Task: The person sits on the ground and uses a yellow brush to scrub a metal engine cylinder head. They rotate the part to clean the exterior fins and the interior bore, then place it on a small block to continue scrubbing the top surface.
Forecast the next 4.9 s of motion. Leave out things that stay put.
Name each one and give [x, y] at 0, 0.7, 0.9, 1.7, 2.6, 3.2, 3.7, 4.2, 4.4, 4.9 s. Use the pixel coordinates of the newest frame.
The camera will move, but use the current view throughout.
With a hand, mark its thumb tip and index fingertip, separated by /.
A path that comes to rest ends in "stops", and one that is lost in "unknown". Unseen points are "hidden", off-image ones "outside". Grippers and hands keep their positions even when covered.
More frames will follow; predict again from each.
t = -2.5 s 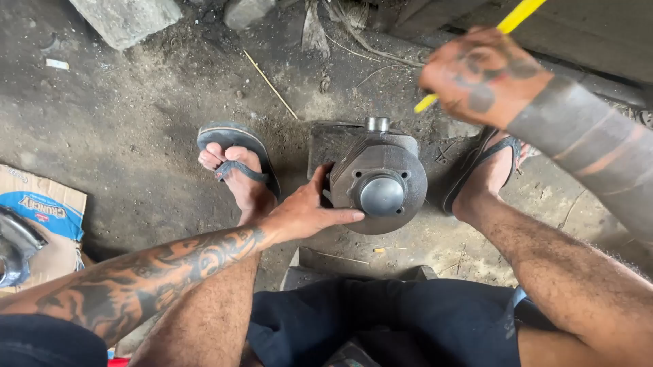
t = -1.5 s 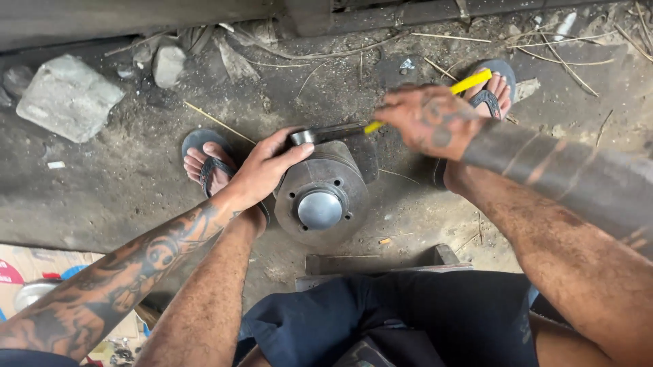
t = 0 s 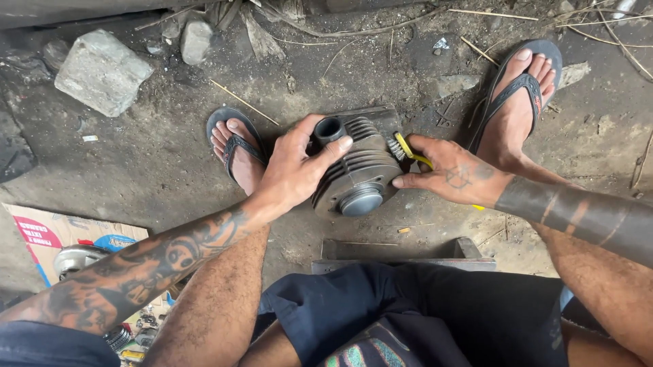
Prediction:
yellow wire brush: [434, 171] [426, 173] [427, 162] [459, 116] [445, 85] [444, 83] [472, 75] [445, 93] [437, 91] [460, 119]
left hand: [350, 139]/[340, 127] [361, 194]/[359, 158] [364, 198]/[362, 159] [367, 216]/[359, 157] [358, 220]/[355, 157] [360, 220]/[356, 157] [361, 218]/[355, 157] [357, 219]/[349, 158] [358, 218]/[350, 156] [347, 217]/[333, 154]
right hand: [376, 183]/[391, 143] [404, 187]/[401, 150] [420, 183]/[410, 142] [422, 157]/[401, 135] [412, 140]/[397, 131] [415, 138]/[412, 129] [428, 118]/[435, 117] [413, 109]/[413, 112] [401, 115]/[404, 118] [413, 146]/[418, 150]

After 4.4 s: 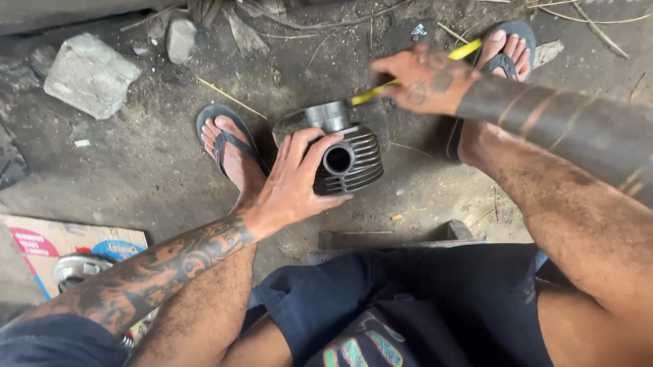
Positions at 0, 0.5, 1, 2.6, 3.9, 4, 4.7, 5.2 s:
finned metal engine cylinder: [341, 153] [341, 152] [340, 157] [342, 158] [356, 140] [355, 140] [343, 157] [339, 159]
yellow wire brush: [416, 72] [437, 92] [408, 89] [403, 82] [444, 81] [452, 82] [426, 84] [410, 91]
left hand: [349, 199]/[337, 138] [337, 199]/[320, 137] [334, 197]/[320, 141] [334, 198]/[324, 142] [375, 185]/[328, 142] [374, 187]/[327, 141] [343, 197]/[315, 147] [336, 194]/[316, 142]
right hand: [384, 97]/[387, 100] [394, 121]/[400, 126] [392, 130]/[382, 125] [393, 124]/[383, 119] [411, 109]/[417, 105] [418, 108]/[422, 101] [402, 123]/[398, 113] [419, 108]/[438, 89]

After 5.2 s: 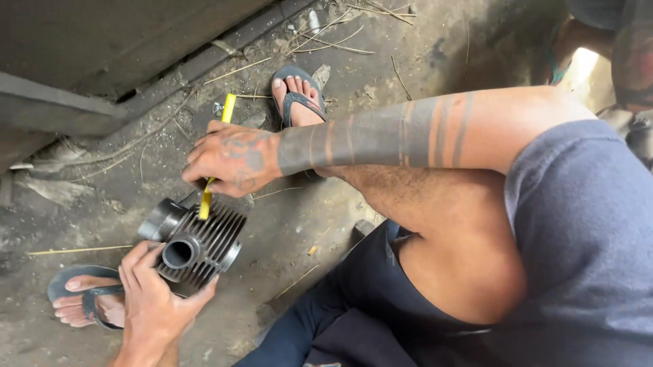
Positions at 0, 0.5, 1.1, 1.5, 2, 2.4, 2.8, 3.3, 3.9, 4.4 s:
yellow wire brush: [216, 156] [218, 168] [218, 154] [224, 165] [237, 147] [260, 125] [317, 166] [265, 255] [248, 258] [259, 260]
right hand: [234, 164]/[237, 143] [213, 203]/[209, 200] [202, 190]/[201, 187] [203, 190]/[207, 188] [223, 185]/[226, 180] [241, 157]/[246, 153] [311, 192]/[322, 183] [238, 254]/[253, 246] [217, 254]/[244, 239] [234, 264]/[251, 245]

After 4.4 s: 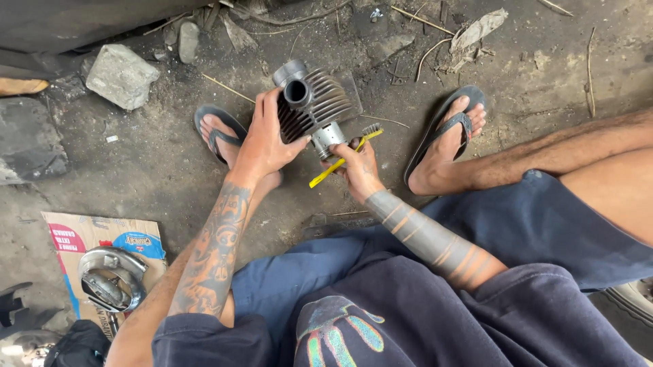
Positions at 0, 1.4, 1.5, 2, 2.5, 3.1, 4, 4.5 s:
yellow wire brush: [345, 158] hidden hidden hidden [341, 25] [316, 86] [366, 132] [380, 82]
left hand: [306, 140]/[284, 90] [306, 141]/[287, 96] [306, 140]/[286, 94] [304, 141]/[286, 96] [306, 144]/[283, 100] [302, 147]/[285, 97] [304, 146]/[284, 95] [325, 138]/[276, 76]

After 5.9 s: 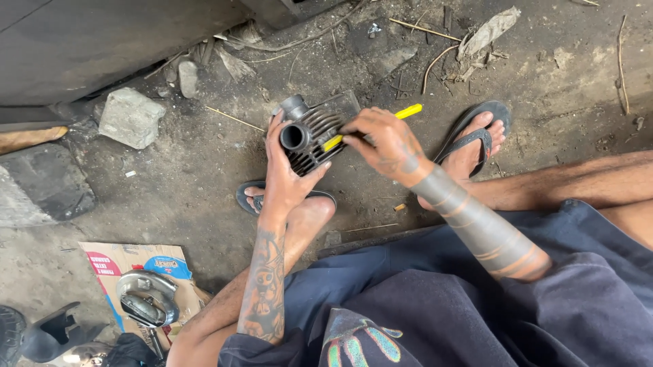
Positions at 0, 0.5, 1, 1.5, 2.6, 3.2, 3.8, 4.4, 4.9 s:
yellow wire brush: [371, 126] [375, 133] [368, 131] [401, 108] [404, 109] [391, 117] [407, 113] [370, 125] [404, 111]
left hand: [332, 165]/[292, 124] [332, 165]/[291, 124] [330, 164]/[288, 124] [331, 163]/[290, 121] [332, 166]/[291, 124] [332, 166]/[293, 125] [332, 168]/[294, 126] [331, 167]/[294, 123] [315, 176]/[302, 121]
right hand: [344, 135]/[344, 133] [345, 139]/[346, 137] [343, 139]/[344, 135] [370, 117]/[368, 115] [418, 98]/[394, 94] [372, 118]/[370, 111] [378, 124]/[377, 120] [361, 124]/[361, 119] [378, 116]/[376, 103]

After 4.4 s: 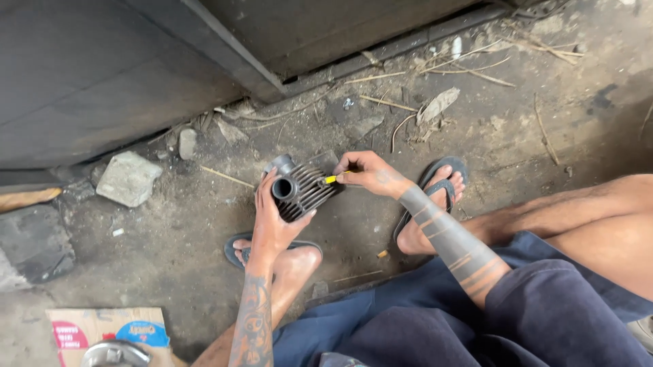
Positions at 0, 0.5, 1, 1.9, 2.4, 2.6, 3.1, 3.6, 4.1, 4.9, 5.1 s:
yellow wire brush: [347, 176] [376, 165] [322, 153] [335, 143] [327, 153] [329, 156] [325, 159] [331, 154] [340, 151] [347, 151] [347, 145]
left hand: [314, 212]/[281, 176] [300, 221]/[288, 174] [309, 202]/[259, 171] [319, 195]/[279, 178] [318, 199]/[267, 175] [322, 199]/[260, 171] [321, 210]/[258, 169] [322, 208]/[260, 166] [321, 208]/[260, 166] stops
right hand: [339, 175]/[339, 172] [354, 169]/[351, 159] [302, 162]/[301, 157] [311, 157]/[311, 154] [309, 157]/[308, 155] [310, 161]/[308, 156] [312, 168]/[310, 161] [316, 162]/[313, 157] [327, 157]/[325, 150] stops

